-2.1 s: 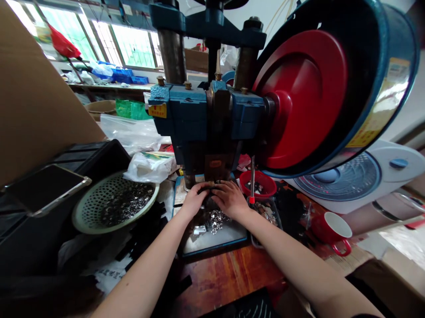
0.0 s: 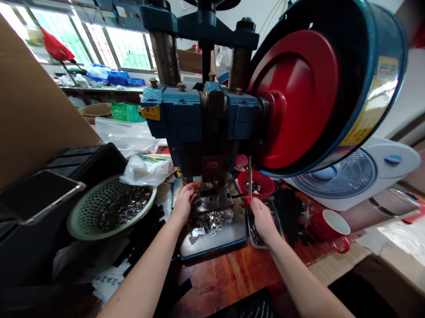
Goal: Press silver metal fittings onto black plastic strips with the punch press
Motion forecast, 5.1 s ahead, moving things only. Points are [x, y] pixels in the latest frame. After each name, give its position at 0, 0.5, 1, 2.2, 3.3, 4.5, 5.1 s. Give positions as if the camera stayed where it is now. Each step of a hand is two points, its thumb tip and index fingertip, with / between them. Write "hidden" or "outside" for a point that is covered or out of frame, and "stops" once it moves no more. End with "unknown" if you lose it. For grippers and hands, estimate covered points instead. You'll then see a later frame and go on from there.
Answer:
black plastic strip: [206, 192] [184, 206] hidden hidden hidden hidden hidden
black plastic strip: hidden hidden hidden hidden [194, 274] [211, 246] [211, 242]
left hand: [194, 191]/[197, 184] [186, 212]/[187, 209] [196, 239]/[193, 237] [188, 223]/[190, 220] [195, 275]/[195, 277] [204, 252]/[206, 236] [204, 248]/[207, 234]
right hand: [250, 198]/[241, 201] [224, 190]/[223, 189] [246, 183]/[244, 184] [210, 191]/[209, 190] [215, 264]/[207, 264] [221, 237]/[225, 255] [221, 245]/[217, 242]

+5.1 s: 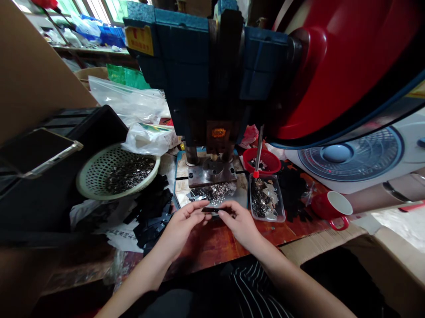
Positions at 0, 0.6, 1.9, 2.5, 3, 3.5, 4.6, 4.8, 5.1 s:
black plastic strip: [212, 210] [214, 185] [211, 163] [211, 166] [211, 166] [211, 166] [204, 165] stops
left hand: [205, 215]/[208, 203] [209, 186]/[210, 184] [208, 164]/[212, 158] [197, 220]/[200, 208] [197, 220]/[201, 215] [194, 190]/[195, 184] [207, 163]/[208, 162] stops
right hand: [222, 213]/[218, 210] [219, 185]/[216, 183] [216, 163]/[213, 158] [225, 216]/[222, 212] [228, 208]/[225, 208] [213, 164]/[212, 165] [217, 170]/[213, 165] [217, 170]/[213, 164] [214, 172]/[212, 165]

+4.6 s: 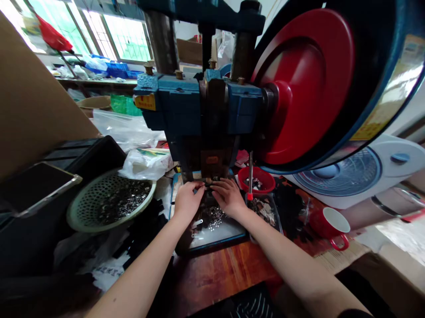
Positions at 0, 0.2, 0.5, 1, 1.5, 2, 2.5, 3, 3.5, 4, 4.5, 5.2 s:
black plastic strip: [201, 188] [202, 188] [202, 187] [189, 190] [179, 212] [163, 259] hidden hidden hidden hidden hidden hidden
black plastic strip: hidden hidden hidden hidden hidden hidden hidden hidden hidden hidden [160, 251] [194, 233]
left hand: [204, 186]/[205, 185] [203, 186]/[205, 185] [203, 187]/[204, 185] [197, 186]/[197, 184] [186, 210]/[187, 207] [169, 260]/[171, 253] [170, 264]/[172, 256] [192, 226]/[192, 220] [170, 248]/[172, 242] [147, 257]/[149, 251] [160, 256]/[163, 244] [184, 230]/[186, 222]
right hand: [214, 192]/[210, 187] [214, 193]/[210, 187] [212, 195]/[209, 188] [233, 189]/[227, 189] [254, 195]/[243, 198] [217, 186]/[219, 184] [225, 219]/[222, 218] [214, 234]/[213, 234] [211, 187]/[210, 188] [210, 210]/[208, 202] [203, 248]/[199, 246] [207, 224]/[200, 230]

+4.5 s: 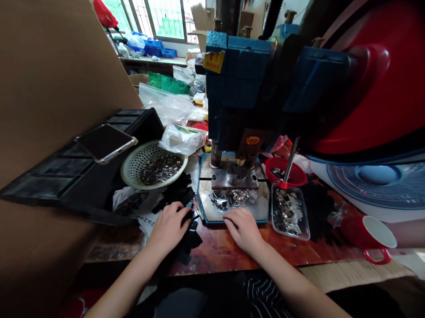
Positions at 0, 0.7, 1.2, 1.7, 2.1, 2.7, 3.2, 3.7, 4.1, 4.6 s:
black plastic strip: [188, 215] [223, 205] [230, 203] [237, 188] [234, 166] [236, 166] stops
left hand: [188, 218]/[190, 210] [214, 201]/[213, 195] [221, 201]/[220, 194] [231, 190]/[230, 181] [232, 167]/[234, 166] [231, 166]/[233, 160] [222, 210]/[223, 207] [225, 220]/[230, 217] [224, 200]/[226, 194] [224, 182]/[224, 179]
right hand: [226, 221]/[222, 219] [236, 200]/[228, 204] [242, 198]/[235, 201] [243, 192]/[237, 186] [240, 168]/[238, 166] [240, 167]/[239, 162] [257, 210]/[251, 208] [250, 213]/[248, 205] [249, 205]/[245, 205] [237, 170]/[235, 171]

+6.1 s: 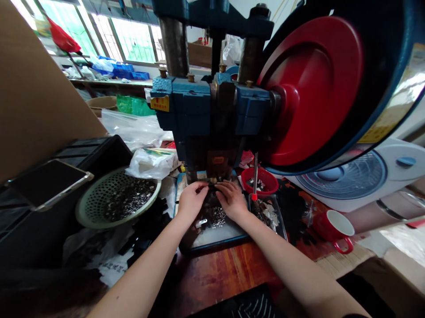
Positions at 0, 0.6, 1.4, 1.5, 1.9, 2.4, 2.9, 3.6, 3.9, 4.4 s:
black plastic strip: [207, 188] [206, 188] [188, 200] [185, 205] [160, 247] hidden hidden hidden hidden hidden
black plastic strip: hidden hidden hidden hidden hidden hidden hidden hidden [142, 242] [207, 221]
left hand: [207, 186]/[208, 185] [207, 186]/[208, 185] [195, 196]/[195, 193] [192, 202]/[193, 199] [171, 246]/[173, 240] [156, 242]/[155, 235] [155, 241]/[153, 237] [149, 242]/[149, 237] [142, 236]/[142, 233] [200, 225]/[202, 220]
right hand: [218, 193]/[215, 186] [217, 194]/[214, 188] [259, 197]/[244, 199] [257, 197]/[245, 200] [243, 194]/[236, 197] [238, 180]/[238, 184] [226, 225]/[222, 225] [216, 189]/[213, 190] [218, 194]/[214, 188] [215, 212]/[205, 216]

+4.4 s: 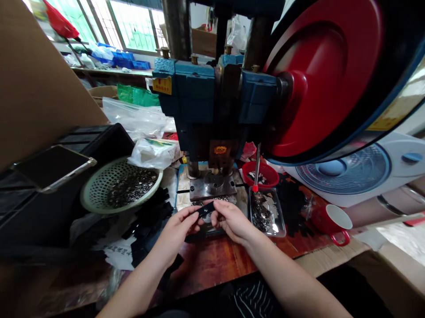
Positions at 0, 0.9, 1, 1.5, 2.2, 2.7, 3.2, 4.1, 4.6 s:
black plastic strip: [207, 209] [212, 189] [211, 182] [213, 175] stops
left hand: [200, 213]/[202, 208] [209, 191]/[210, 188] [210, 185]/[211, 183] [209, 177]/[211, 172] [202, 213]/[200, 215] [216, 227]/[216, 230] stops
right hand: [215, 201]/[206, 205] [219, 190]/[215, 187] [219, 184]/[215, 182] [218, 177]/[216, 172] [233, 217]/[230, 209] [233, 221]/[229, 212] [229, 217]/[229, 206] [235, 231]/[233, 215] [230, 217]/[230, 204]

